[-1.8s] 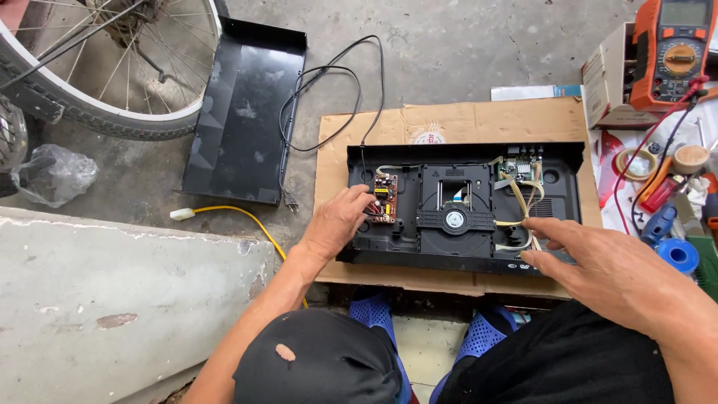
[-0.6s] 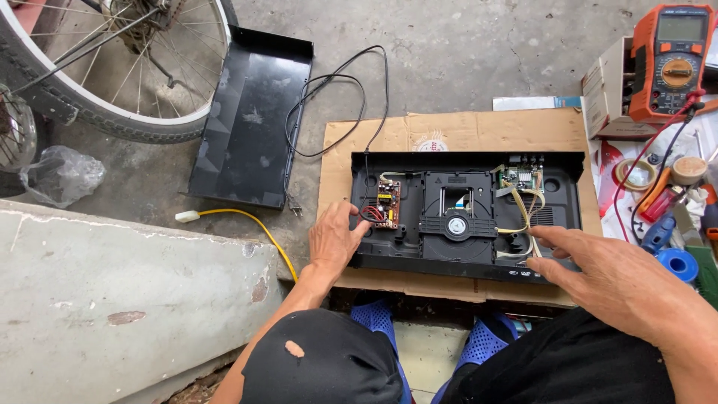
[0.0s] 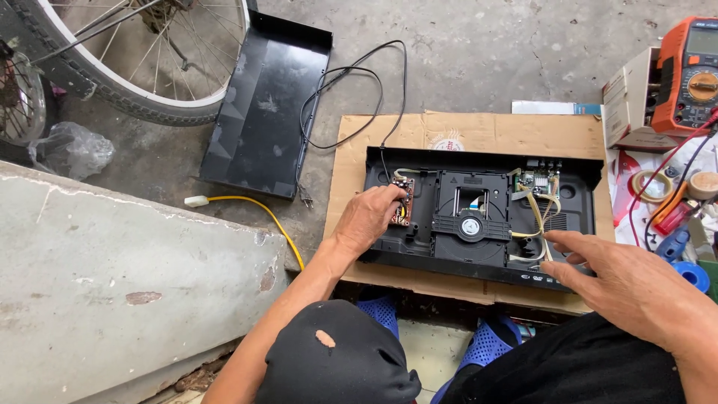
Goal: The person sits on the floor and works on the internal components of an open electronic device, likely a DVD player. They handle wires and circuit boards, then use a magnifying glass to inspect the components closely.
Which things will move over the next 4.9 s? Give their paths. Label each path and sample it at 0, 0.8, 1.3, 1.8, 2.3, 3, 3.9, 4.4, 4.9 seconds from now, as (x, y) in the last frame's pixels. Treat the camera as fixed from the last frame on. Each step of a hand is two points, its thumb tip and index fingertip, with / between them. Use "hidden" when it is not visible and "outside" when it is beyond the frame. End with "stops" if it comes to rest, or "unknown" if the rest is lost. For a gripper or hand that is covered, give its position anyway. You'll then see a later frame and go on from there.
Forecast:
left hand: (397, 204)/(401, 196) (385, 203)/(405, 193) (391, 208)/(398, 198) (383, 208)/(392, 199) (384, 209)/(395, 198) (379, 204)/(394, 200) (386, 221)/(390, 208) (384, 221)/(389, 213) (384, 221)/(388, 216)

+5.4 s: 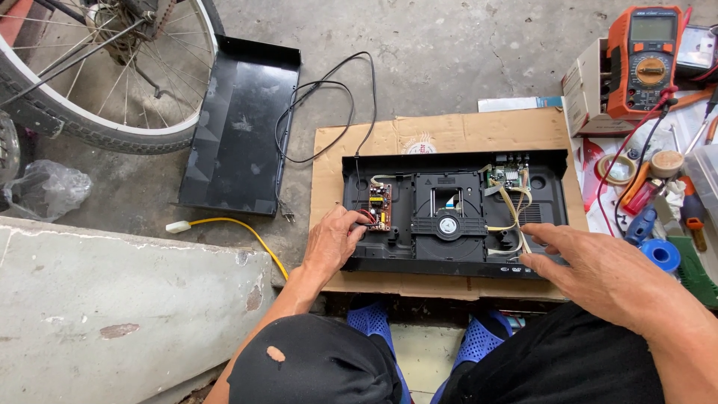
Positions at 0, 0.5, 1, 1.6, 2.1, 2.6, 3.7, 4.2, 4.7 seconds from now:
black power cord: (352, 100) (352, 100) (352, 100) (352, 100) (348, 91) (345, 92) (343, 92) (341, 92) (330, 93)
left hand: (364, 229)/(365, 223) (341, 231)/(331, 215) (348, 250)/(346, 244) (358, 259)/(353, 252) (358, 259)/(353, 252) (360, 258)/(357, 251) (370, 250)/(349, 251) (373, 253)/(348, 246) (374, 247)/(350, 243)
right hand: (527, 258)/(525, 231) (509, 259)/(505, 229) (384, 228)/(390, 220) (388, 241)/(399, 232) (402, 235)/(408, 236) (395, 236)/(406, 236) (392, 235)/(401, 242) (399, 232)/(398, 240) (334, 225)/(332, 218)

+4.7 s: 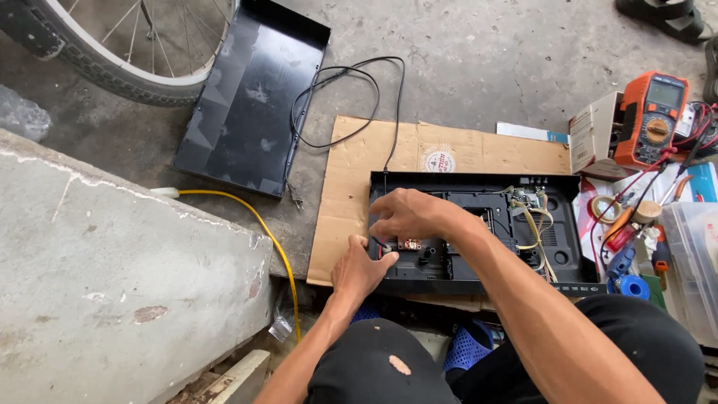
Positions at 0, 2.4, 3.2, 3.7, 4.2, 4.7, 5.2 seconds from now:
red wires with white connector: (387, 232) (387, 232) (400, 233) (391, 233) (386, 235) (387, 236) (371, 246)
left hand: (398, 256)/(367, 248) (351, 226)/(344, 218) (411, 242)/(411, 250) (409, 246)/(404, 251) (407, 248)/(400, 254) (407, 250)/(401, 255) (375, 236)/(369, 238)
right hand: (378, 232)/(368, 223) (400, 395)/(397, 400) (393, 347)/(402, 337) (444, 276)/(422, 300) (432, 276)/(418, 294) (426, 275)/(416, 291) (435, 276)/(418, 295)

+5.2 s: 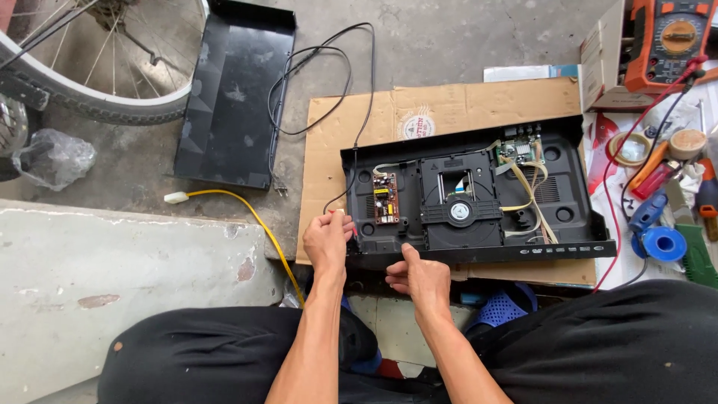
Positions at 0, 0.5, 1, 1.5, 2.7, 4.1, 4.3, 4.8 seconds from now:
red wires with white connector: (351, 227) (337, 215) (335, 212) (353, 211) (360, 206) stops
left hand: (345, 217)/(344, 219) (336, 212)/(339, 217) (331, 211)/(343, 213) (356, 218)/(361, 219) (326, 232)/(343, 231) (363, 232)/(360, 224) (369, 231)/(364, 224) (373, 228)/(370, 224)
right hand: (403, 252)/(388, 273) (393, 248)/(379, 274) (391, 249)/(377, 275) (393, 249)/(379, 276) (395, 249)/(380, 276) (392, 248)/(377, 273) (389, 246)/(375, 273) (385, 243)/(372, 271)

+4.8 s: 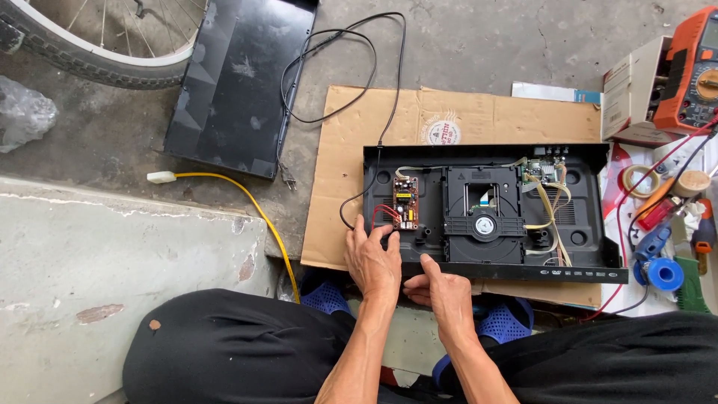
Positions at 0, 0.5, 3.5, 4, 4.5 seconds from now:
open black DVD player: (491, 213) (486, 211) (460, 215) (498, 221) (497, 221)
magnifying glass with cream rim and blue handle: (639, 186) (639, 186) outside (653, 244) (381, 330)
red wires with white connector: (383, 208) (383, 208) (355, 219) (377, 228) (374, 227)
left hand: (395, 235)/(390, 229) (397, 234)/(390, 228) (345, 218)/(346, 222) (361, 231)/(373, 256) (361, 228)/(379, 247)
right hand: (422, 256)/(403, 284) (419, 260)/(402, 284) outside (632, 261)/(607, 275) (384, 348)/(378, 349)

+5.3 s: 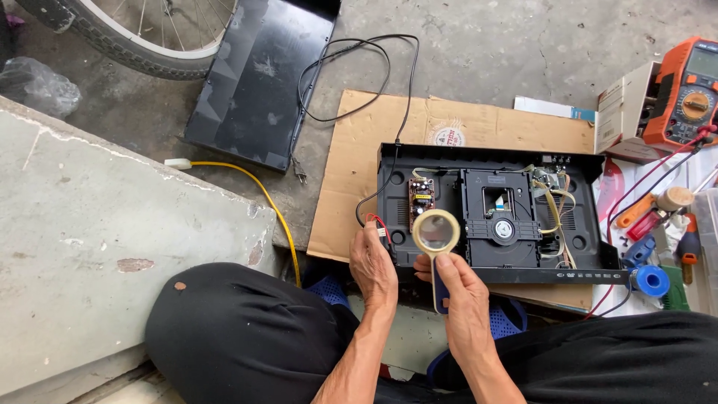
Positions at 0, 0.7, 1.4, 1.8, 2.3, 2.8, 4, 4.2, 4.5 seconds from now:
magnifying glass with cream rim and blue handle: (436, 244) (422, 255) (422, 257) (422, 256) (422, 255) (421, 255) (488, 238) (486, 237) (478, 236)
left hand: (368, 225)/(384, 241) (370, 230)/(385, 244) (371, 231)/(386, 243) (371, 232)/(386, 243) (371, 232)/(386, 244) (371, 231)/(386, 242) (373, 228)/(384, 224) stops
right hand: (441, 256)/(420, 259) (426, 269)/(411, 264) (426, 270)/(411, 266) (426, 270)/(412, 264) (425, 269)/(412, 263) (425, 267)/(411, 259) (492, 251)/(478, 249) (490, 250)/(477, 249) (479, 248)/(468, 242)

